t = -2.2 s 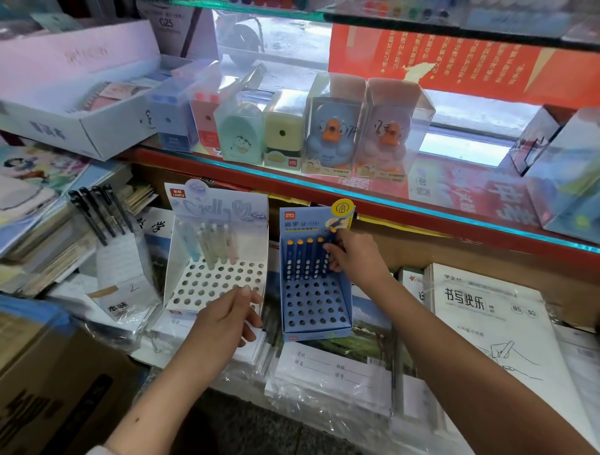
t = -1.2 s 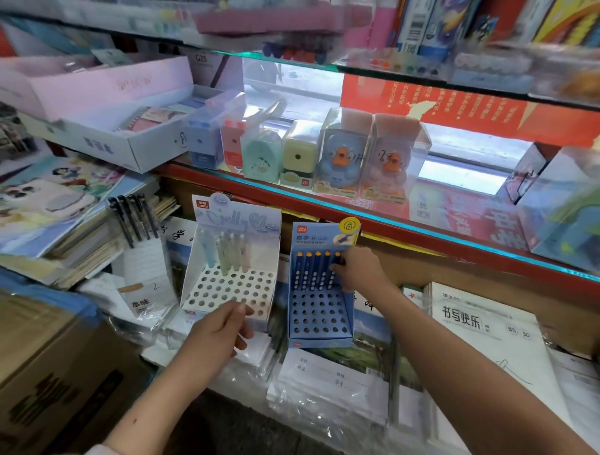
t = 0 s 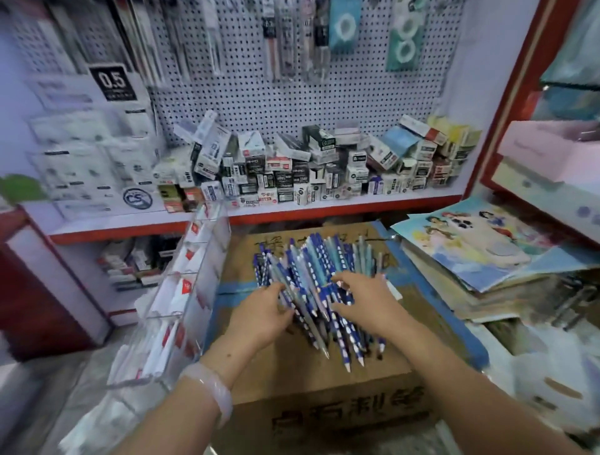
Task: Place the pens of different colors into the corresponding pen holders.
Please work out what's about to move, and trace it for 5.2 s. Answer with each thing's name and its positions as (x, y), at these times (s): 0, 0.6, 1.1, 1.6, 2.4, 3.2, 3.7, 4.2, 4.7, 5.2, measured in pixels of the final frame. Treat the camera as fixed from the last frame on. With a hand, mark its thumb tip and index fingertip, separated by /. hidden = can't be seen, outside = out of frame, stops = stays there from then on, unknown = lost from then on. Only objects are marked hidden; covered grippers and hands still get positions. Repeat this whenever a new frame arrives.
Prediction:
bunch of assorted pens: (266, 272) (271, 264) (258, 275) (241, 273) (275, 242) (513, 288) outside outside outside outside
blue dotted pencil: hidden hidden hidden (248, 283) (289, 259) outside hidden outside outside outside
light blue gel pen: hidden hidden hidden hidden hidden (506, 301) outside outside outside outside
left hand: (292, 302)/(284, 282) (294, 277)/(257, 265) (271, 274)/(264, 280) (248, 263)/(242, 269) (285, 234)/(279, 232) (520, 260)/(518, 273) outside outside outside outside
right hand: (329, 300)/(329, 271) (336, 264)/(335, 244) (341, 265)/(339, 249) (340, 268)/(337, 254) (306, 259)/(304, 251) outside outside outside outside outside

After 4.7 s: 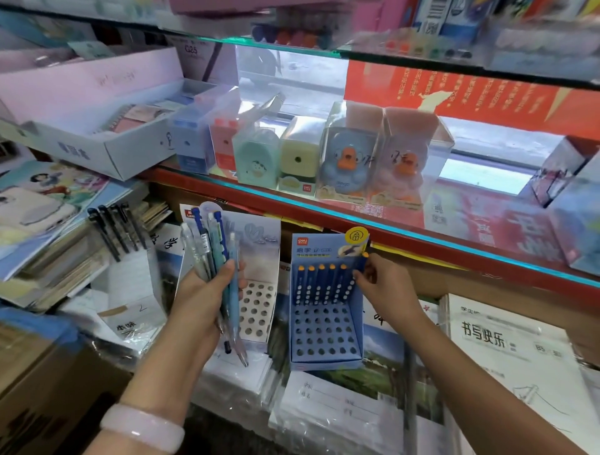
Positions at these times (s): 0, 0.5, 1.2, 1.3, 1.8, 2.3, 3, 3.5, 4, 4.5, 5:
bunch of assorted pens: (217, 277) (219, 278) (210, 289) (209, 294) (118, 311) (79, 332) (89, 312) (88, 314) (87, 317) (87, 316) (105, 320)
blue dotted pencil: (356, 276) (352, 279) (344, 283) stops
light blue gel pen: (233, 286) (235, 288) (231, 296) (230, 300) (227, 244) (198, 252) (210, 256) (209, 254) (209, 256) (208, 258) hidden
blue dotted pencil: hidden hidden hidden hidden (141, 285) (97, 294) (108, 277) (106, 278) (105, 281) (105, 280) (126, 283)
teal gel pen: hidden hidden hidden hidden hidden hidden (93, 284) (92, 285) (90, 287) (91, 287) (115, 291)
left hand: (233, 257)/(240, 258) (235, 260)/(240, 257) (234, 270)/(238, 270) (233, 274)/(237, 273) (151, 298)/(155, 295) (105, 309)/(112, 306) (115, 292)/(115, 289) (111, 297)/(111, 292) (110, 297)/(110, 290) (111, 298)/(112, 292) (134, 300)/(136, 293)
right hand: (354, 269)/(363, 275) (350, 271)/(356, 273) (332, 255)/(339, 254) (291, 253)/(287, 263) (244, 210)/(236, 218) (200, 221)/(199, 222) (209, 230)/(212, 224) (205, 230)/(205, 223) (203, 233)/(207, 226) (203, 233)/(208, 229) (147, 243)/(156, 268)

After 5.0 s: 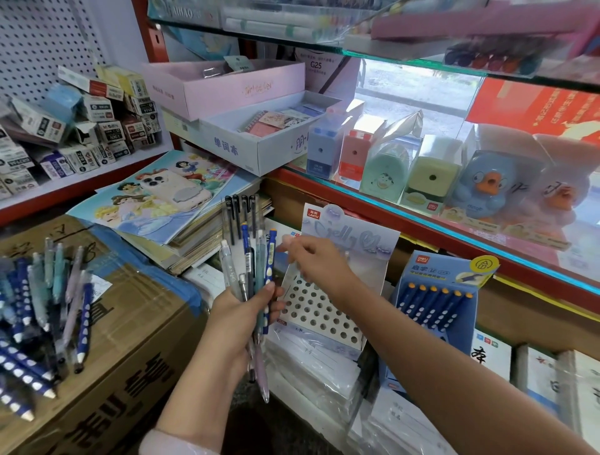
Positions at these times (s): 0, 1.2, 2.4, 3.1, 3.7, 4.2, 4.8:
bunch of assorted pens: (250, 296) (307, 313) (325, 325) (280, 321) (281, 315) (282, 318) (306, 336)
blue dotted pencil: (269, 267) (421, 301) hidden hidden hidden hidden hidden
teal gel pen: (260, 272) (316, 290) (343, 313) (367, 268) (363, 274) (360, 280) (364, 280)
blue dotted pencil: hidden (313, 275) (341, 284) (308, 279) (282, 274) (285, 275) (334, 284)
left hand: (274, 283)/(275, 278) (331, 301)/(335, 305) (350, 317)/(356, 322) (296, 294)/(303, 301) (299, 290)/(306, 297) (303, 296)/(309, 303) (331, 309)/(339, 317)
right hand: (286, 235)/(284, 259) (428, 294)/(424, 296) (357, 278)/(351, 294) (382, 249)/(382, 250) (373, 257)/(374, 255) (369, 274)/(369, 274) (337, 262)/(334, 275)

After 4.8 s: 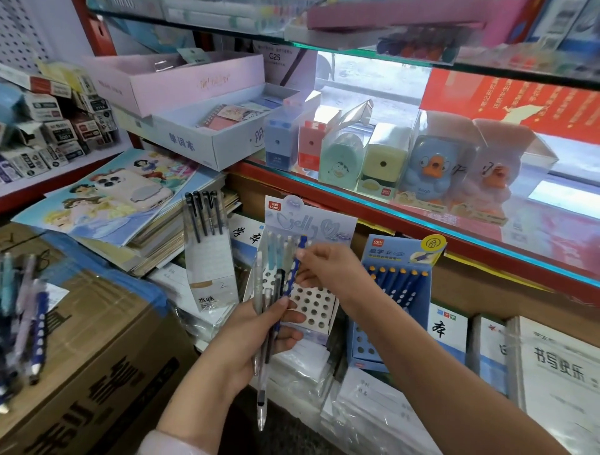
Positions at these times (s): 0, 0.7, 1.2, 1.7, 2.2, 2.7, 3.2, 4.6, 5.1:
bunch of assorted pens: (266, 324) (261, 328) (264, 328) (282, 334) (264, 337) (209, 302) (144, 272) hidden hidden
blue dotted pencil: (292, 272) (387, 290) (375, 295) hidden hidden hidden hidden hidden hidden
black gel pen: (275, 310) (268, 319) (270, 319) (293, 316) (316, 287) (262, 212) (208, 211) (213, 212) (213, 212)
pink gel pen: hidden (263, 351) (265, 351) (279, 362) (267, 361) (223, 320) (159, 283) (260, 225) (315, 256)
translucent white gel pen: hidden hidden hidden hidden (261, 295) (191, 269) (120, 246) (183, 272) (202, 285)
left hand: (289, 296)/(298, 303) (276, 299)/(287, 298) (279, 301)/(290, 300) (305, 304)/(313, 305) (282, 299)/(293, 307) (211, 277)/(218, 277) (143, 237)/(152, 234) (201, 266)/(218, 270) (216, 276)/(223, 281)
right hand: (295, 250)/(292, 263) (391, 275)/(398, 284) (374, 287)/(384, 293) (317, 282)/(311, 292) (327, 262)/(320, 270) (266, 200)/(268, 195) (201, 193)/(207, 187) (263, 198)/(261, 210) (317, 228)/(321, 227)

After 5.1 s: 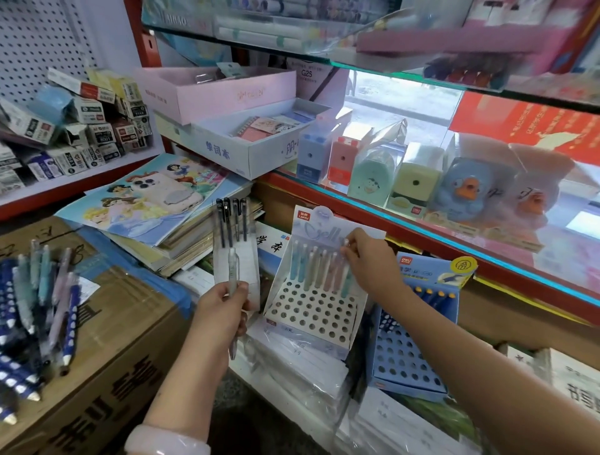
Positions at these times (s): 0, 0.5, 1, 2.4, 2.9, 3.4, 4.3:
translucent white gel pen: (232, 291) (235, 291) (245, 293) (320, 275) (320, 276) hidden hidden
left hand: (245, 282)/(252, 288) (246, 284)/(254, 287) (256, 285)/(265, 286) (263, 296)/(254, 268) (254, 307)/(248, 280) (78, 294)/(72, 267) outside
right hand: (345, 242)/(348, 242) (348, 251)/(347, 259) (348, 253)/(345, 249) (324, 262)/(324, 265) (326, 262)/(329, 268) (154, 245)/(155, 238) outside

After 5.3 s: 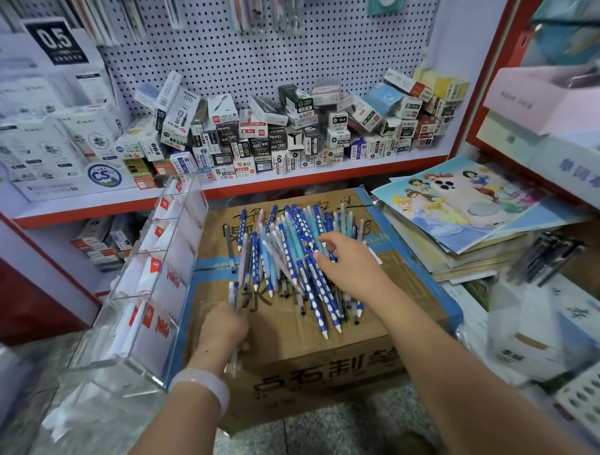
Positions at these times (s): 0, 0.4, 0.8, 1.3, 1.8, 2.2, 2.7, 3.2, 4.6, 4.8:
bunch of blue pencils and pens: hidden (220, 238) (236, 237) (231, 255) (239, 247) (231, 257) (302, 283) (396, 288) (495, 292) (497, 299)
black gel pen: hidden hidden hidden hidden hidden hidden (324, 261) (544, 245) (569, 266) hidden
left hand: (237, 307)/(239, 316) (235, 240)/(230, 250) (245, 240)/(236, 245) (248, 245)/(222, 261) (246, 258)/(234, 256) (240, 253)/(240, 261) (321, 279)/(321, 299) (423, 271)/(430, 307) (510, 285)/(520, 292) (511, 292)/(524, 300)
right hand: (313, 251)/(315, 233) (325, 236)/(325, 224) (312, 232)/(312, 222) (303, 235)/(301, 225) (313, 236)/(311, 227) (315, 237)/(313, 227) (325, 240)/(317, 255) (586, 219)/(564, 227) (573, 243)/(582, 260) (542, 239)/(531, 255)

